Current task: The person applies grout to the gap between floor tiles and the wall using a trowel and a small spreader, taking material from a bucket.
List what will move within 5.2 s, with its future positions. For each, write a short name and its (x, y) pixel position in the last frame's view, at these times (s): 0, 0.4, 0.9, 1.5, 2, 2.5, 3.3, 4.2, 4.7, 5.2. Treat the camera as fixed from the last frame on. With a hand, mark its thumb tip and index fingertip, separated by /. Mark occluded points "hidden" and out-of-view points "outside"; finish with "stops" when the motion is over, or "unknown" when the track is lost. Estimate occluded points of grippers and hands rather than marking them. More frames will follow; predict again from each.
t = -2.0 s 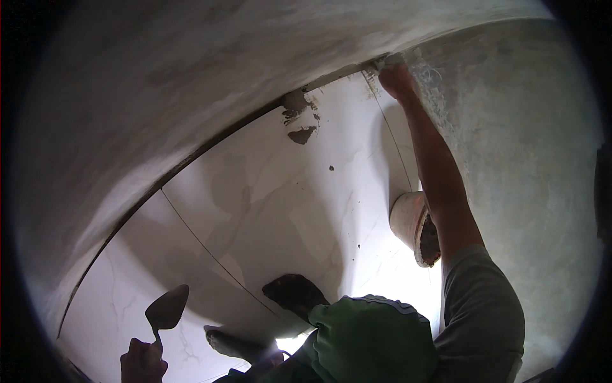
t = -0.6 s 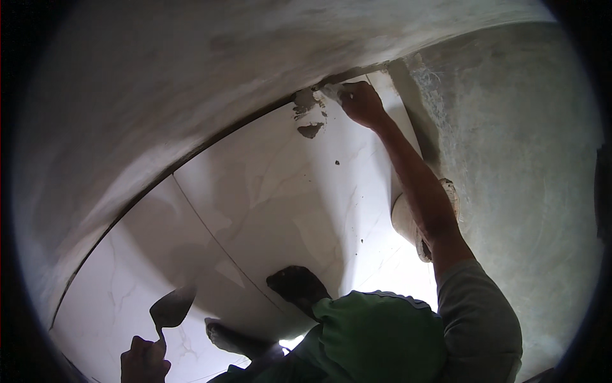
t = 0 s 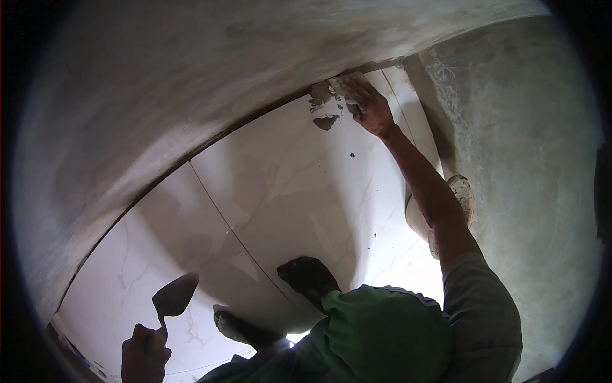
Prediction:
small flat grout spreader: (342, 89) (351, 120) (337, 121) (319, 87) (348, 74) (356, 84) (350, 63) (413, 68) (404, 68) (377, 73)
left hand: (164, 349)/(159, 337) (167, 352)/(164, 337) (166, 358)/(163, 346) (168, 365)/(163, 353) (169, 365)/(162, 351) (167, 357)/(161, 343) (167, 361)/(164, 349) (163, 342)/(155, 335) (162, 343)/(159, 334) (162, 350)/(159, 343)
right hand: (360, 103)/(345, 84) (373, 140)/(355, 121) (351, 137)/(340, 131) (335, 82)/(328, 77) (366, 85)/(358, 74) (370, 76)/(367, 77) (354, 65)/(365, 56) (413, 72)/(410, 83) (405, 72)/(403, 70) (381, 78)/(375, 78)

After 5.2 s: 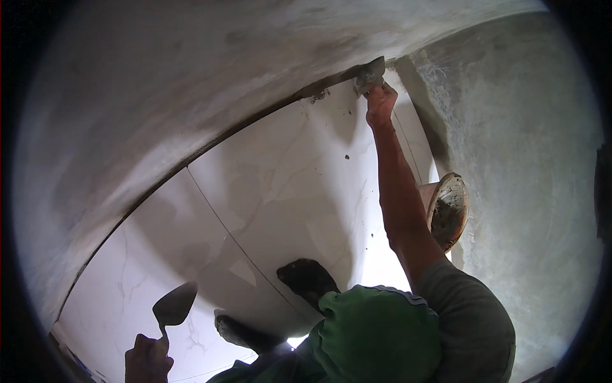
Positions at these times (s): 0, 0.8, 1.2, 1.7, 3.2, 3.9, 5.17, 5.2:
pointed trowel with wooden handle: (173, 308) (175, 319) (176, 298) (204, 247) (213, 229) (254, 251) (218, 228) (223, 226)
small flat grout spreader: (369, 77) (326, 92) (293, 121) (254, 196) (269, 180) (292, 209) (392, 107) (394, 101)
left hand: (165, 356)/(161, 349) (166, 363)/(162, 358) (175, 350)/(163, 341) (188, 288)/(203, 285) (194, 297)/(203, 291) (216, 306)/(229, 296) (188, 288)/(199, 283) (190, 286)/(201, 282)
right hand: (373, 81)/(366, 82) (324, 100)/(319, 102) (302, 133)/(296, 132) (271, 217)/(265, 197) (292, 208)/(285, 182) (308, 201)/(295, 196) (389, 132)/(388, 139) (393, 121)/(392, 130)

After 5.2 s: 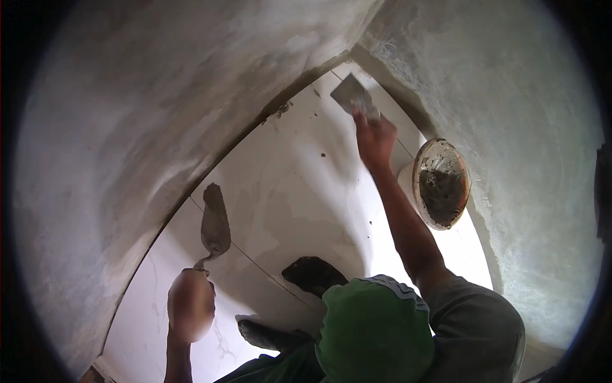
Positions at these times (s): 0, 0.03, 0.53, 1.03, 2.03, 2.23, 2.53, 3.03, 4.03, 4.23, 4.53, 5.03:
pointed trowel with wooden handle: (215, 231) (219, 229) (221, 239) (225, 236) (227, 236) (224, 239) (228, 237) (230, 227) (232, 232) (231, 235) stops
small flat grout spreader: (353, 96) (356, 90) (370, 52) (368, 52) (374, 55) (369, 55) (366, 58) (272, 155) (366, 54) (365, 53) (364, 55) (375, 49)
left hand: (194, 278)/(206, 277) (195, 277)/(207, 276) (202, 276)/(210, 282) (206, 274)/(213, 278) (208, 272)/(214, 280) (207, 273)/(213, 281) (209, 272)/(214, 280) (209, 266)/(221, 270) (211, 269)/(218, 275) stops
right hand: (356, 119)/(360, 126) (360, 108)/(363, 116) (367, 62)/(372, 68) (366, 60)/(371, 68) (369, 66)/(375, 74) (368, 64)/(372, 73) (358, 69)/(365, 75) (290, 174)/(285, 162) (376, 68)/(378, 63) (372, 66)/(376, 61) (369, 66)/(374, 64) (379, 59)/(383, 57)

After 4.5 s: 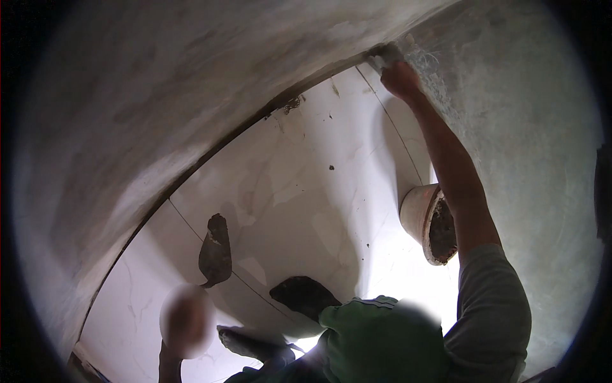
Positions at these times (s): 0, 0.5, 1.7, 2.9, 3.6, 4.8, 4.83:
pointed trowel with wooden handle: (214, 259) (212, 261) (209, 265) (205, 269) (205, 266) (200, 268) (200, 269)
small flat grout spreader: (384, 56) (398, 52) (395, 52) stops
left hand: (194, 303)/(202, 304) (194, 305)/(201, 305) (192, 305)/(199, 310) (190, 309)/(196, 312) (189, 307)/(195, 311) (185, 309)/(190, 314) (185, 308)/(190, 314)
right hand: (389, 70)/(393, 67) (400, 64)/(404, 62) (395, 65)/(399, 61) stops

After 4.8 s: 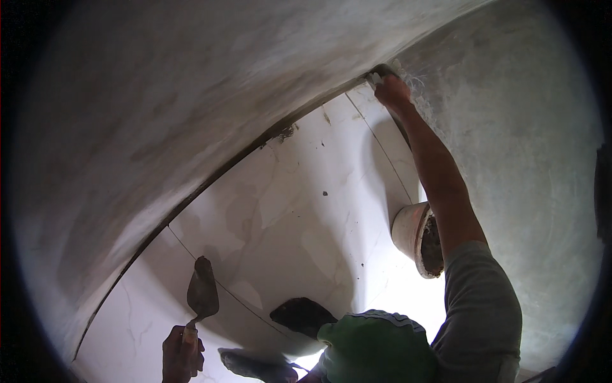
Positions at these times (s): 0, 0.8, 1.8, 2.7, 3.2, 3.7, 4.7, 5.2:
pointed trowel with wooden handle: (202, 295) (214, 280) (215, 286) (204, 286) (201, 290) (202, 292) stops
small flat grout spreader: (379, 76) (303, 236) (388, 74) (388, 72) (381, 74) (383, 72) (387, 75) (387, 81)
left hand: (190, 334)/(194, 339) (220, 342)/(204, 328) (214, 335)/(204, 333) (202, 334)/(198, 334) (197, 336)/(195, 339) (200, 338)/(197, 339) stops
right hand: (382, 86)/(385, 83) (310, 238)/(319, 237) (387, 84)/(395, 84) (387, 80)/(396, 79) (379, 82)/(389, 80) (383, 80)/(390, 77) (392, 88)/(398, 85) (389, 93)/(396, 91)

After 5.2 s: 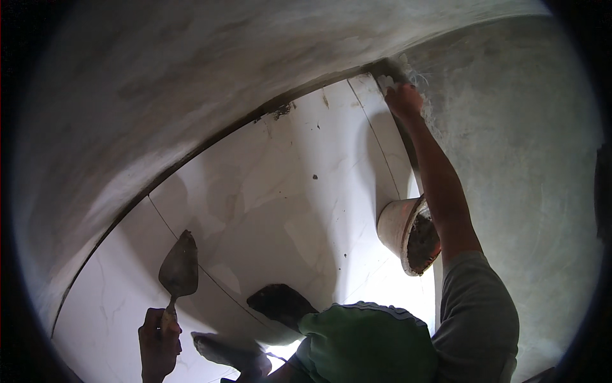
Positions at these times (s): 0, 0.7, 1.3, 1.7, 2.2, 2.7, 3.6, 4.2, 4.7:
small flat grout spreader: (389, 77) (379, 71) (383, 69) (388, 68) (354, 122) (376, 110) (381, 67) stops
right hand: (390, 89)/(397, 88) (378, 85)/(387, 84) (383, 82)/(390, 80) (384, 76)/(390, 71) (364, 125)/(364, 127) (390, 106)/(379, 107) (381, 79)/(383, 75) (383, 74)/(384, 71) (384, 75)/(390, 72)

